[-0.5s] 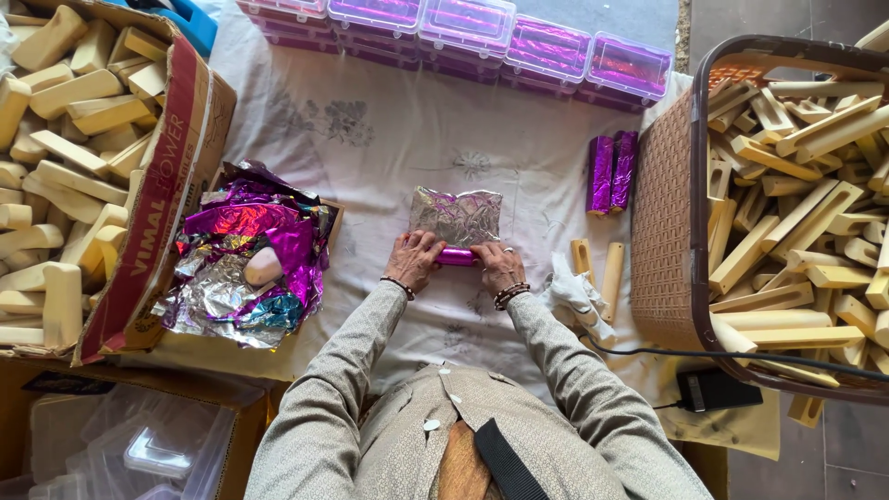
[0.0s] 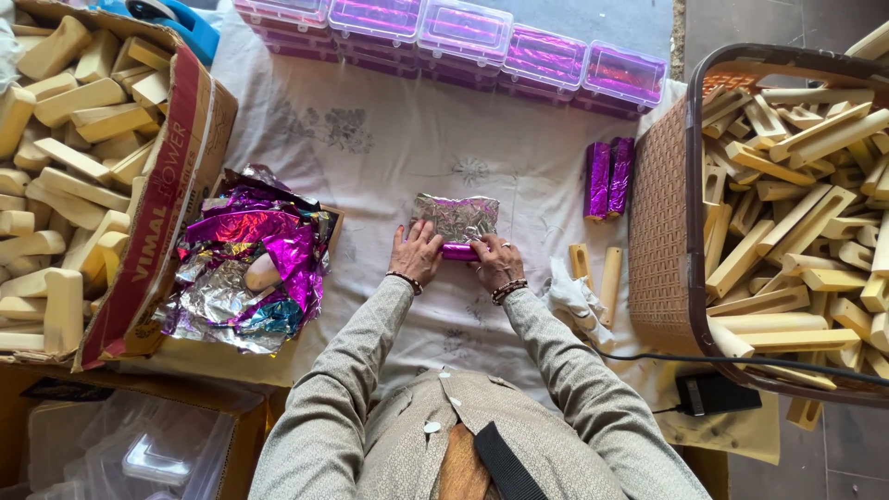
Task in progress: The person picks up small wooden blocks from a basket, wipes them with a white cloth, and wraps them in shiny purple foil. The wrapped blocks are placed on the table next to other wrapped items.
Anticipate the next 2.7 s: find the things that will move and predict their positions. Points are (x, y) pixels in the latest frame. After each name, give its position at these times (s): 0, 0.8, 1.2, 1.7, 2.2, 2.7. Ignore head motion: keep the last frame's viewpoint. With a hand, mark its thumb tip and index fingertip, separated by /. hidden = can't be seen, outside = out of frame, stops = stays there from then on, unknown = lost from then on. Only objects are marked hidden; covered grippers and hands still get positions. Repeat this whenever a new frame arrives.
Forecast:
left hand: (438, 253)/(438, 240) (445, 274)/(438, 254) (437, 260)/(443, 242) (442, 271)/(441, 251) (441, 273)/(442, 246) (438, 280)/(440, 253)
right hand: (466, 266)/(472, 244) (476, 266)/(483, 263) stops

